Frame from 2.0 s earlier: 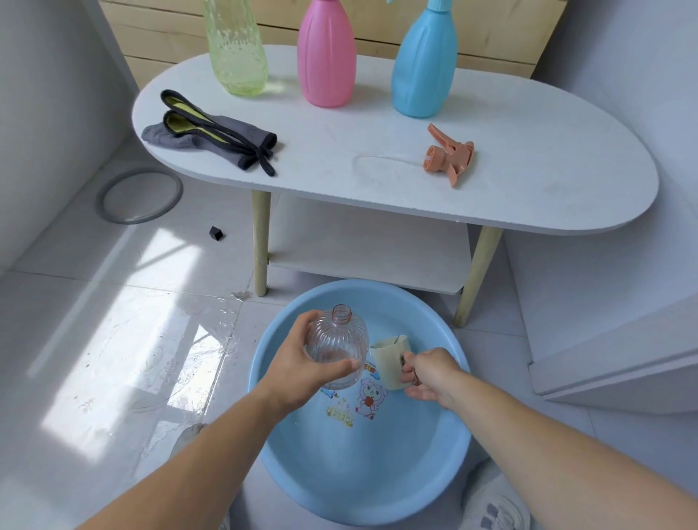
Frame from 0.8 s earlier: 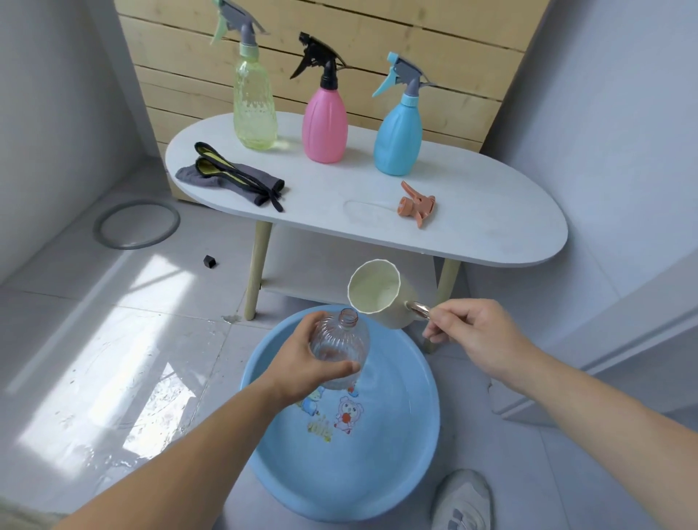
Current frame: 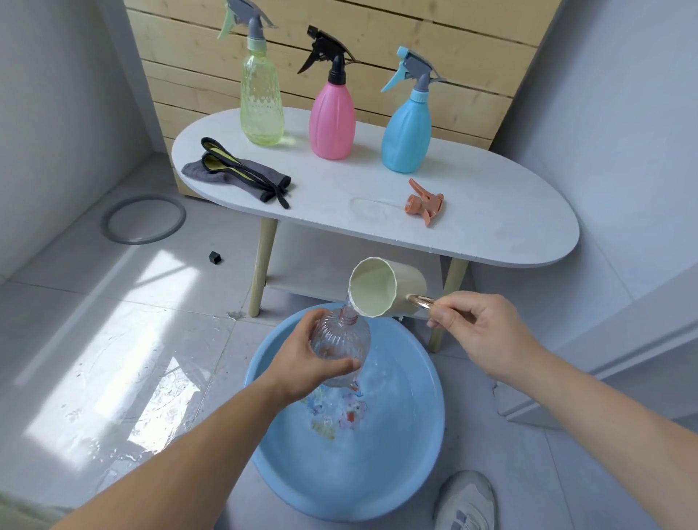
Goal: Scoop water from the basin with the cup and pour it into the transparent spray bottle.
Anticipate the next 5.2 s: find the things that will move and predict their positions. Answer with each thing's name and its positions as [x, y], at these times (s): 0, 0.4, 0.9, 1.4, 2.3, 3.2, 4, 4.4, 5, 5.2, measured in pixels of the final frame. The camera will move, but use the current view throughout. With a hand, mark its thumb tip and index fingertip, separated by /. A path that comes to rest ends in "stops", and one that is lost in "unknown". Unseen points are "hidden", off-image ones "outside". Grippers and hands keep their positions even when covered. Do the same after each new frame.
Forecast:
transparent spray bottle: [340, 345] [339, 347] [338, 347] [339, 350] [339, 353] [328, 355] [325, 353] [328, 349] [339, 347] [341, 347]
cream cup with ring handle: [387, 287] [389, 284] [390, 281] [388, 279] [373, 285] [373, 376] [369, 369] [370, 329] [389, 296] [385, 298]
left hand: [358, 366]/[334, 315] [356, 366]/[334, 318] [357, 368]/[331, 316] [358, 370]/[332, 319] [355, 373]/[332, 325] [347, 373]/[321, 330] [340, 373]/[322, 331] [347, 367]/[324, 324] [359, 367]/[332, 315] [360, 369]/[336, 316]
right hand: [431, 308]/[429, 326] [434, 307]/[431, 321] [433, 306]/[430, 320] [431, 309]/[431, 321] [415, 325]/[421, 331] [389, 368]/[388, 385] [383, 364]/[382, 380] [396, 340]/[394, 357] [438, 315]/[435, 337] [430, 315]/[428, 334]

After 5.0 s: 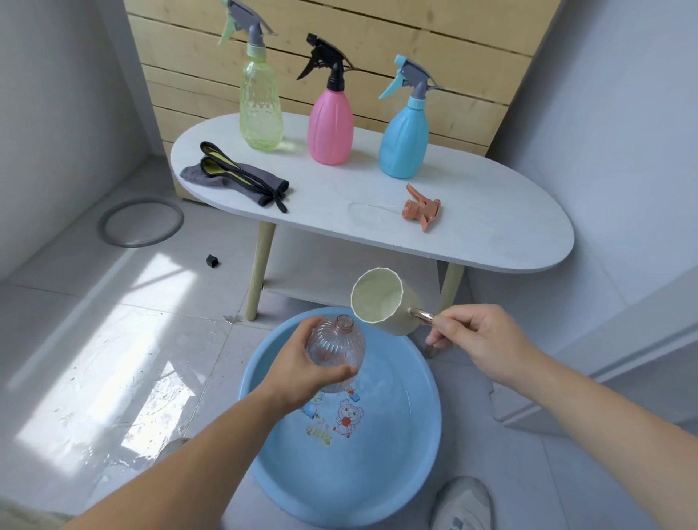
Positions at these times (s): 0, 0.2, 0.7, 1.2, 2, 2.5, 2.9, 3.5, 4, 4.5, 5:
cream cup with ring handle: [386, 301] [383, 302] [384, 299] [385, 294] [383, 288] [382, 286] [380, 286] [371, 289] [385, 357] [379, 386] [373, 390]
right hand: [435, 320]/[432, 342] [427, 320]/[425, 339] [426, 318]/[425, 336] [428, 316]/[426, 330] [426, 315]/[426, 328] [424, 316]/[427, 328] [422, 319]/[427, 330] [410, 327]/[416, 336] [405, 354]/[404, 372] [396, 373]/[396, 390] [386, 375]/[386, 394]

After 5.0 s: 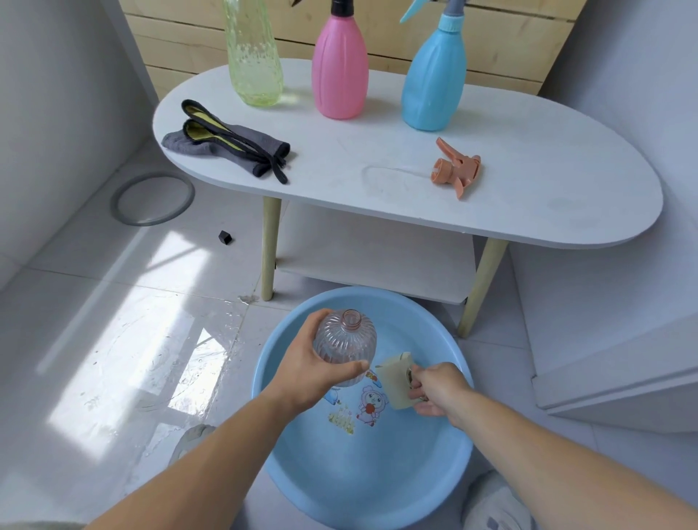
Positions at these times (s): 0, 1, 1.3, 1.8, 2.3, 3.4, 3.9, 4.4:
transparent spray bottle: [345, 345] [347, 347] [346, 347] [349, 349] [345, 347] [343, 348] [346, 344] [383, 277]
cream cup with ring handle: [398, 380] [396, 302] [398, 295] [396, 300] [405, 304] [411, 324] [418, 338] [520, 223]
left hand: [365, 366]/[338, 313] [371, 372]/[337, 311] [369, 373]/[336, 310] [372, 372]/[340, 312] [369, 367]/[337, 309] [365, 369]/[335, 313] [373, 368]/[344, 308] [413, 309]/[377, 230]
right hand: [412, 365]/[412, 386] [455, 314]/[450, 337] [451, 315]/[451, 335] [446, 323]/[448, 338] [459, 304]/[452, 331] [426, 367]/[433, 368] [446, 343]/[449, 355] [625, 204]/[600, 226]

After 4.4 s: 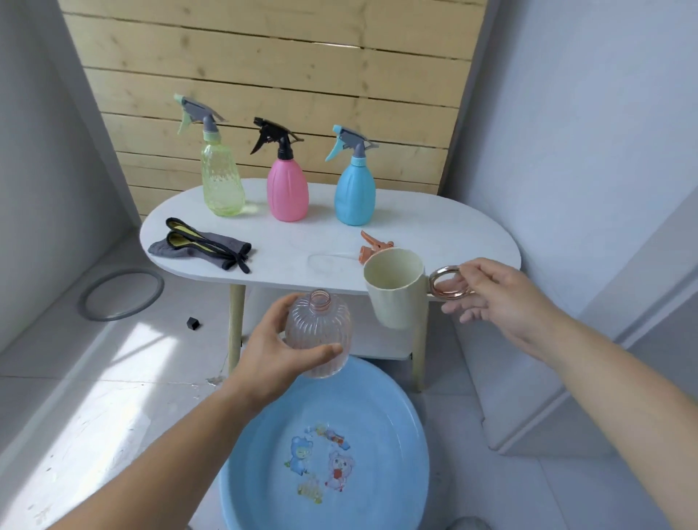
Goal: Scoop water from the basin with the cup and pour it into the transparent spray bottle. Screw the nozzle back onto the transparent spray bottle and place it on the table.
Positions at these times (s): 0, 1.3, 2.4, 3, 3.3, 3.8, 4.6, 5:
transparent spray bottle: [320, 333] [348, 267] [312, 271] [319, 251] [325, 254] [325, 253] [335, 250] [341, 245]
cream cup with ring handle: [396, 287] [433, 233] stops
salmon spray nozzle: [375, 247] [375, 247] [388, 172] [435, 98] [415, 94] [381, 130] [337, 192] [337, 189]
left hand: [339, 353]/[315, 301] [364, 284]/[345, 241] [329, 282]/[307, 246] [339, 261]/[312, 228] [346, 260]/[318, 226] [345, 256]/[318, 225] [352, 259]/[332, 226] [361, 248]/[335, 217]
right hand: [462, 270]/[452, 284] [401, 197]/[403, 216] [373, 183]/[378, 173] [419, 125]/[421, 97] [408, 130]/[401, 96] [384, 161]/[371, 136] [343, 208]/[327, 159] [339, 206]/[327, 157]

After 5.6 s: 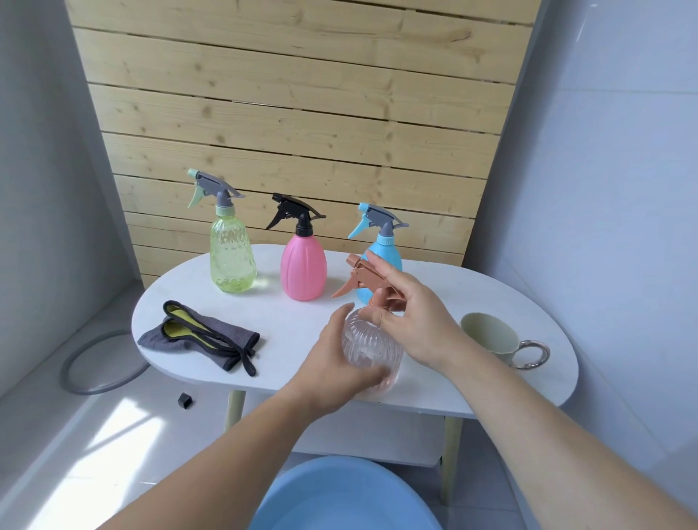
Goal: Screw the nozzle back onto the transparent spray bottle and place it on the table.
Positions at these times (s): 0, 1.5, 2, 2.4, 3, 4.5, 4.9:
transparent spray bottle: [372, 349] [372, 349] [376, 351] [389, 339] [459, 249] [451, 284] [451, 284]
salmon spray nozzle: [371, 282] [372, 282] [376, 286] [392, 264] [461, 179] [459, 236] [459, 236]
left hand: [387, 374]/[359, 309] [385, 378]/[362, 315] [385, 366]/[367, 323] [398, 348]/[382, 311] [473, 250]/[457, 232] [448, 264]/[424, 270] [266, 292]/[266, 305]
right hand: [361, 309]/[364, 247] [372, 311]/[370, 253] [387, 323]/[384, 317] [408, 308]/[403, 289] [481, 229]/[477, 210] [484, 252]/[484, 251] [345, 315]/[338, 303]

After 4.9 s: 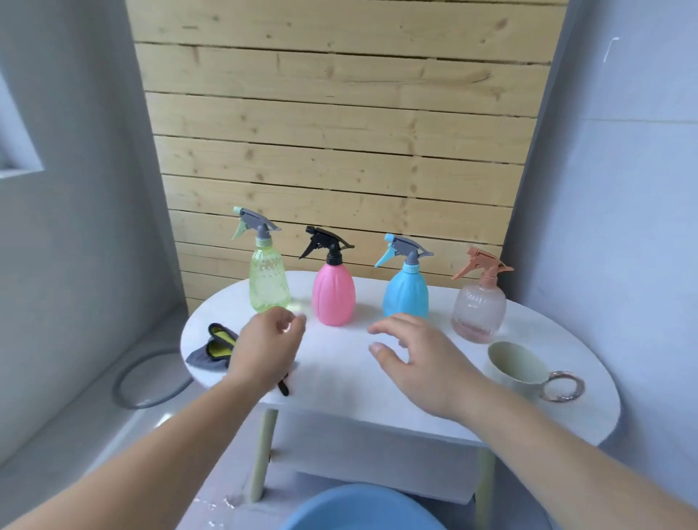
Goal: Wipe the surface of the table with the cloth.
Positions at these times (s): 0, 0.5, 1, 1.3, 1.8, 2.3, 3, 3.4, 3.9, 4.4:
cream cup with ring handle: [515, 374] [515, 374] [515, 374] [515, 374] [515, 374] [515, 374] [515, 374] [515, 374] [515, 374] [530, 347]
gray and yellow cloth: [216, 349] [216, 347] [374, 357] [364, 350] [440, 371] [396, 353] [405, 349] [410, 364] [428, 398] [451, 397]
left hand: [300, 317]/[300, 329] [197, 345]/[199, 357] [268, 356]/[268, 348] [296, 369]/[303, 369] [298, 372]/[305, 369] [289, 369]/[296, 374] [320, 372]/[318, 368] [387, 391]/[386, 359] [427, 403]/[424, 368] [448, 402]/[452, 376]
right hand: [373, 340]/[366, 329] [220, 367]/[202, 355] [357, 385]/[365, 363] [342, 382]/[346, 355] [405, 402]/[429, 375] [370, 384]/[383, 354] [390, 366]/[390, 358] [399, 385]/[390, 372] [556, 348]/[547, 356] [588, 357]/[579, 362]

